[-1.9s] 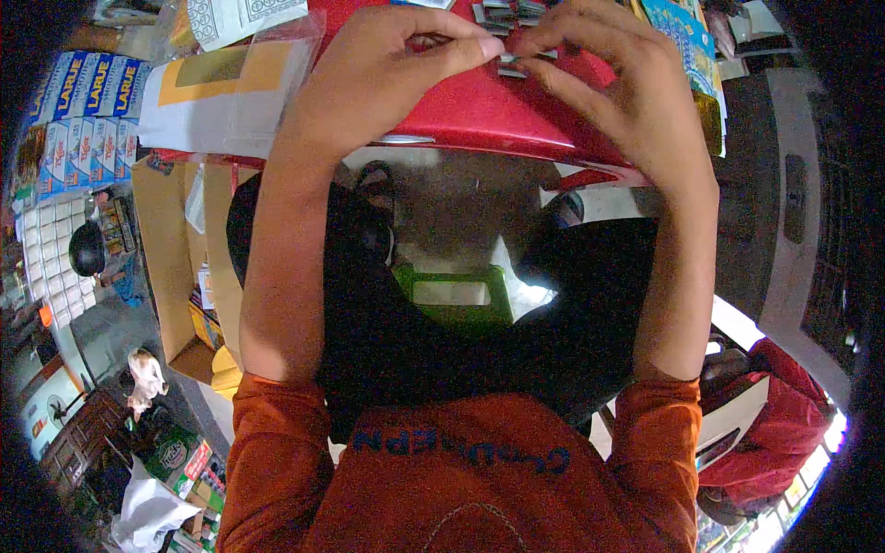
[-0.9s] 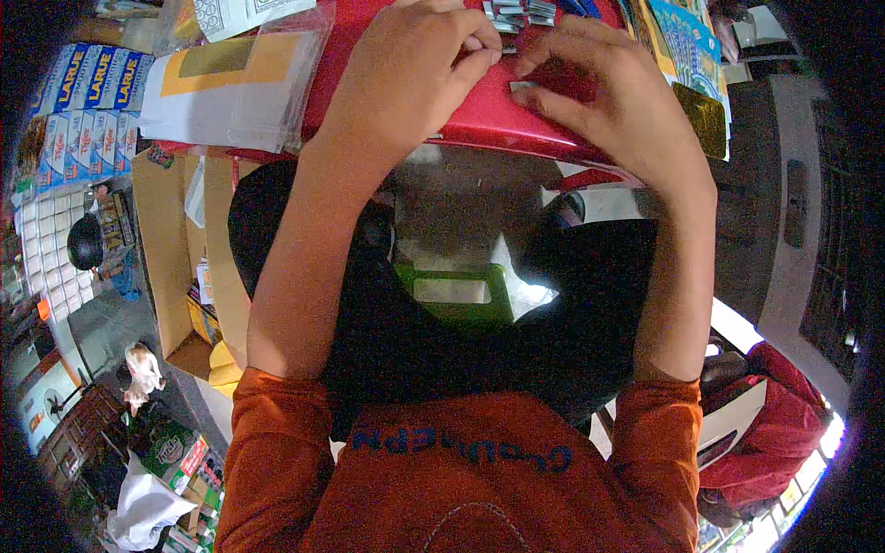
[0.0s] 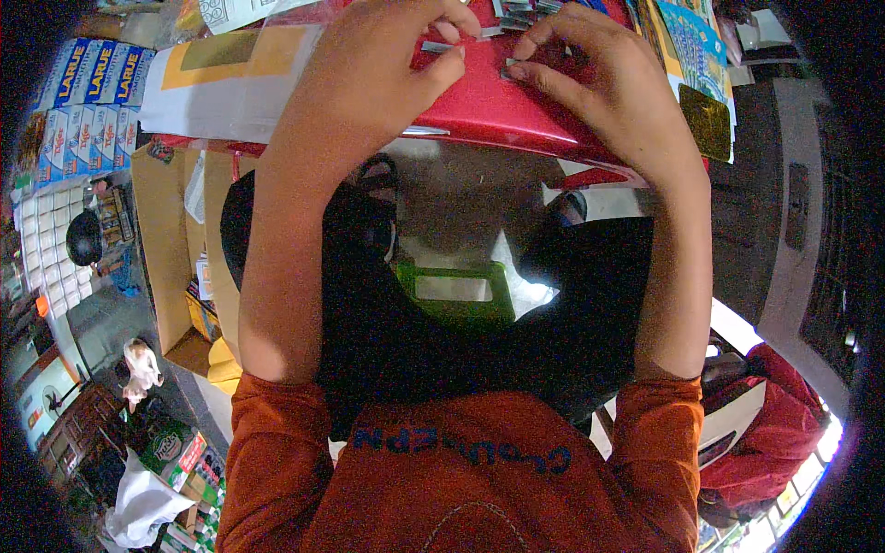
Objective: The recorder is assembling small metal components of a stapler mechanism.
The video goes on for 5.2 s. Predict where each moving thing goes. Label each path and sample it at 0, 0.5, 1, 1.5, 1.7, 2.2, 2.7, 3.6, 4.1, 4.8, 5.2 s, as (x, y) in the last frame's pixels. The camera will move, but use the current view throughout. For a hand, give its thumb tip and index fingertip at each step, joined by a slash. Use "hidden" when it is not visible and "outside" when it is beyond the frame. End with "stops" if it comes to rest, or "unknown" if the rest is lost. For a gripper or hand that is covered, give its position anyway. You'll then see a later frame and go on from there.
silver staple strip: (510, 69) (514, 72) (538, 86) stops
silver staple strip: hidden hidden (514, 27) (502, 68) (493, 75) (509, 73) (501, 73) stops
silver staple strip: hidden hidden hidden hidden hidden hidden hidden hidden (523, 42) (501, 51) (501, 51)
silver staple strip: (437, 47) (436, 48) (437, 47) (448, 48) (452, 47) hidden hidden (450, 39) (461, 43) (476, 48) hidden
left hand: (472, 55)/(471, 31) (449, 49)/(444, 34) (449, 52)/(440, 43) (452, 48)/(429, 41) (455, 48)/(432, 38) (511, 83)/(491, 58) (490, 87)/(478, 58) (471, 59)/(455, 47) (487, 43)/(467, 31) (461, 24)/(456, 11) (470, 29)/(479, 11)
right hand: (530, 70)/(542, 58) (532, 83)/(533, 62) (543, 49)/(548, 26) (533, 75)/(533, 54) (523, 73)/(525, 53) (556, 55)/(557, 41) (533, 88)/(531, 59) (548, 41)/(550, 18) (562, 54)/(559, 39) (550, 44)/(537, 13) (542, 43)/(527, 13)

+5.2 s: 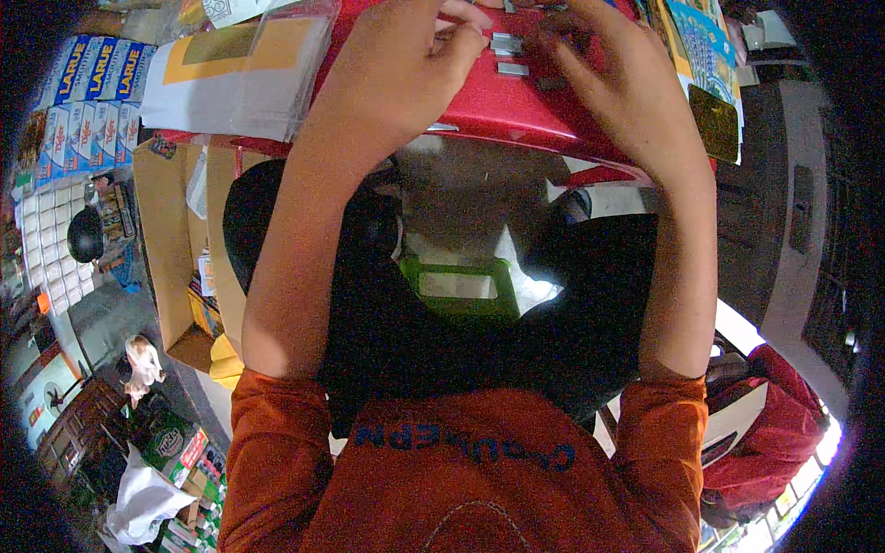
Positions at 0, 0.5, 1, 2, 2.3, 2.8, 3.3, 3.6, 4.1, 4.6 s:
silver staple strip: (503, 37) (506, 41) (503, 38) (502, 42) (491, 35) (494, 32) (486, 31) (490, 27) (483, 30) (477, 26)
left hand: (482, 23)/(490, 6) (490, 31)/(499, 8) (492, 33)/(494, 10) (492, 37)/(493, 18) (486, 30)/(483, 8) (484, 34)/(474, 12) (481, 32)/(470, 12) (488, 26)/(475, 3) stops
right hand: (555, 39)/(539, 9) (548, 59)/(548, 34) (545, 60)/(541, 38) (546, 57)/(539, 40) (523, 56)/(537, 29) (529, 56)/(547, 25) (542, 54)/(551, 25) (554, 57)/(550, 20) (545, 70)/(541, 38) (524, 8)/outside

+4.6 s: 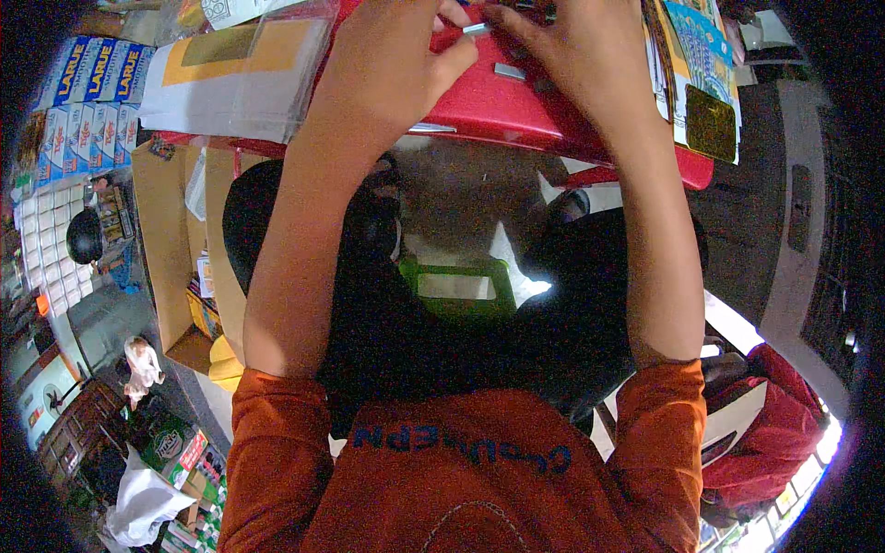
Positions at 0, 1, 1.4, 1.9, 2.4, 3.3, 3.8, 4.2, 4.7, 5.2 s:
silver staple strip: (474, 28) (485, 7) (481, 19) (471, 28) (469, 32) (477, 32) stops
silver staple strip: hidden hidden hidden hidden hidden hidden hidden outside outside (534, 10)
left hand: (482, 41)/(473, 3) (477, 2)/(461, 19) outside outside (439, 6)/outside (459, 9)/(454, 1) (466, 12)/(460, 1) (474, 8)/(468, 0) outside outside/(489, 5)
right hand: (520, 9)/outside (512, 8)/(516, 12) (509, 33)/(522, 23) (496, 37)/(517, 28) (511, 42)/(518, 22) (591, 9)/outside (578, 18)/(581, 8) (554, 7)/(561, 1) outside (521, 0)/outside

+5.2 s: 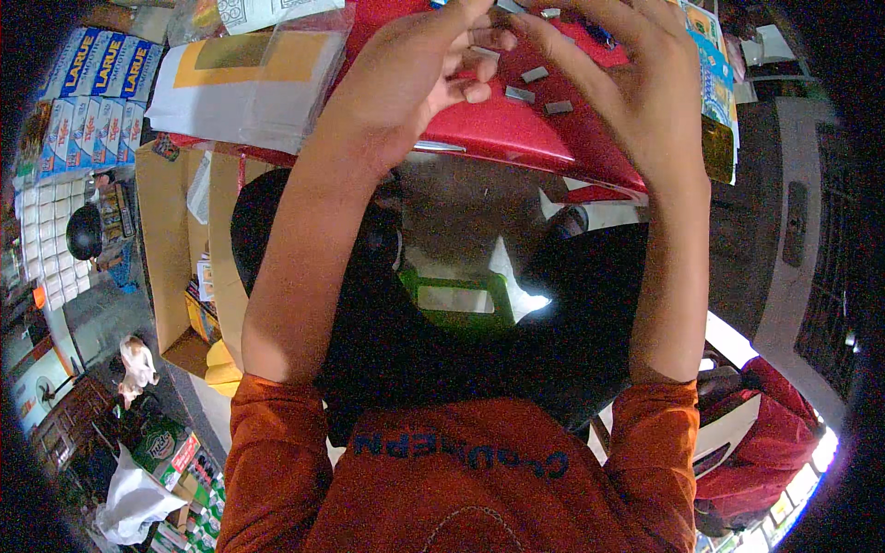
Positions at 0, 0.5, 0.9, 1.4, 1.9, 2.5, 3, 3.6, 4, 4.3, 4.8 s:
silver staple strip: (550, 37) (577, 68) (588, 98) stops
silver staple strip: hidden hidden hidden hidden (553, 41) (564, 44) (554, 14) (588, 11) (597, 111) stops
left hand: outside/(506, 30) (526, 3)/(516, 18) (528, 4)/(519, 5) outside/(513, 1) outside/(510, 1) (521, 1)/(514, 4) (537, 2)/(529, 10) outside outside outside outside
right hand: (540, 30)/(546, 3) (602, 77)/(602, 53) (611, 108)/(603, 86) (597, 55)/(596, 40) (590, 66)/(591, 40) (593, 60)/(582, 37) (576, 42)/(585, 27) (617, 40)/(609, 16) (625, 129)/(625, 107) (616, 102)/(617, 81) (564, 35)/(567, 26)

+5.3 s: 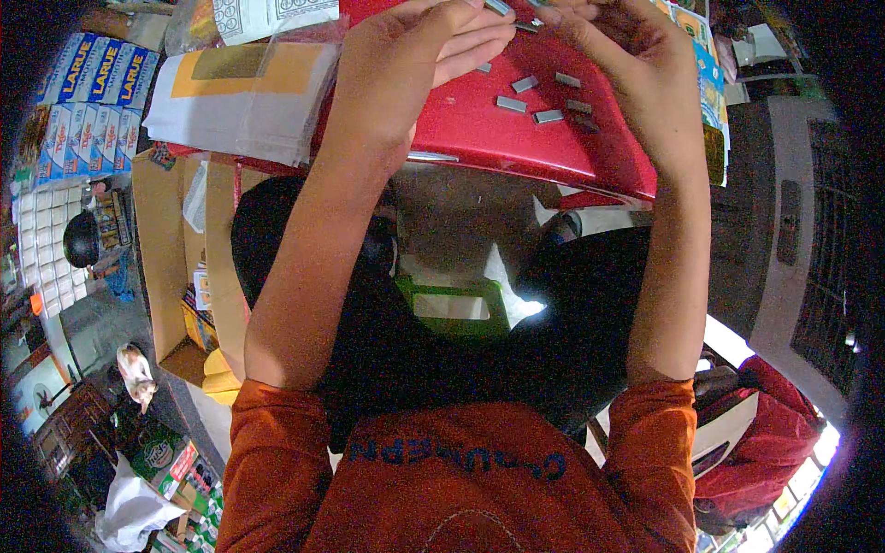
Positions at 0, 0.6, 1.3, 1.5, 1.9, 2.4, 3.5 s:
silver staple strip: (498, 7) (506, 10) (517, 1) (513, 1) (508, 0) (520, 3) hidden
left hand: outside/(471, 2) outside/(491, 6) outside outside outside outside/(516, 5) outside
right hand: (568, 9)/(563, 5) (556, 1)/(533, 5) outside outside outside (546, 14)/outside (554, 14)/(549, 9)

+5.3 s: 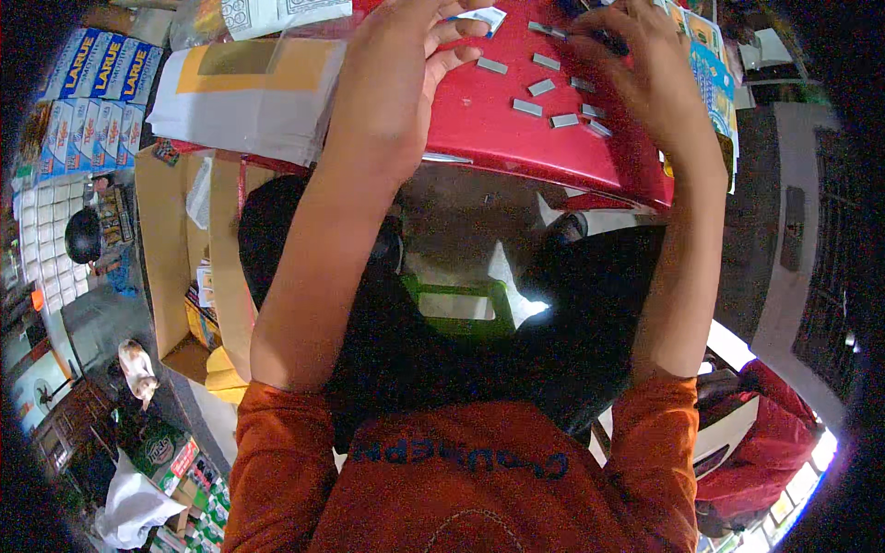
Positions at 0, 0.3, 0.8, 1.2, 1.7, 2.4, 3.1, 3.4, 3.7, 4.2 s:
small white cardboard staple tray: hidden hidden hidden outside outside (554, 32) (575, 93) (573, 77) (537, 34) (541, 36)
left hand: outside outside outside outside outside outside/(543, 12) (558, 49)/(588, 96) (554, 36)/(586, 70) outside/(557, 29) (487, 5)/(541, 24)
right hand: (588, 44)/(589, 33) (594, 57)/(598, 39) (648, 11)/outside (622, 12)/outside (621, 7)/outside (599, 81)/(592, 58) (618, 160)/(607, 134) (628, 144)/(616, 115) (652, 121)/(651, 93) (619, 139)/(624, 119)

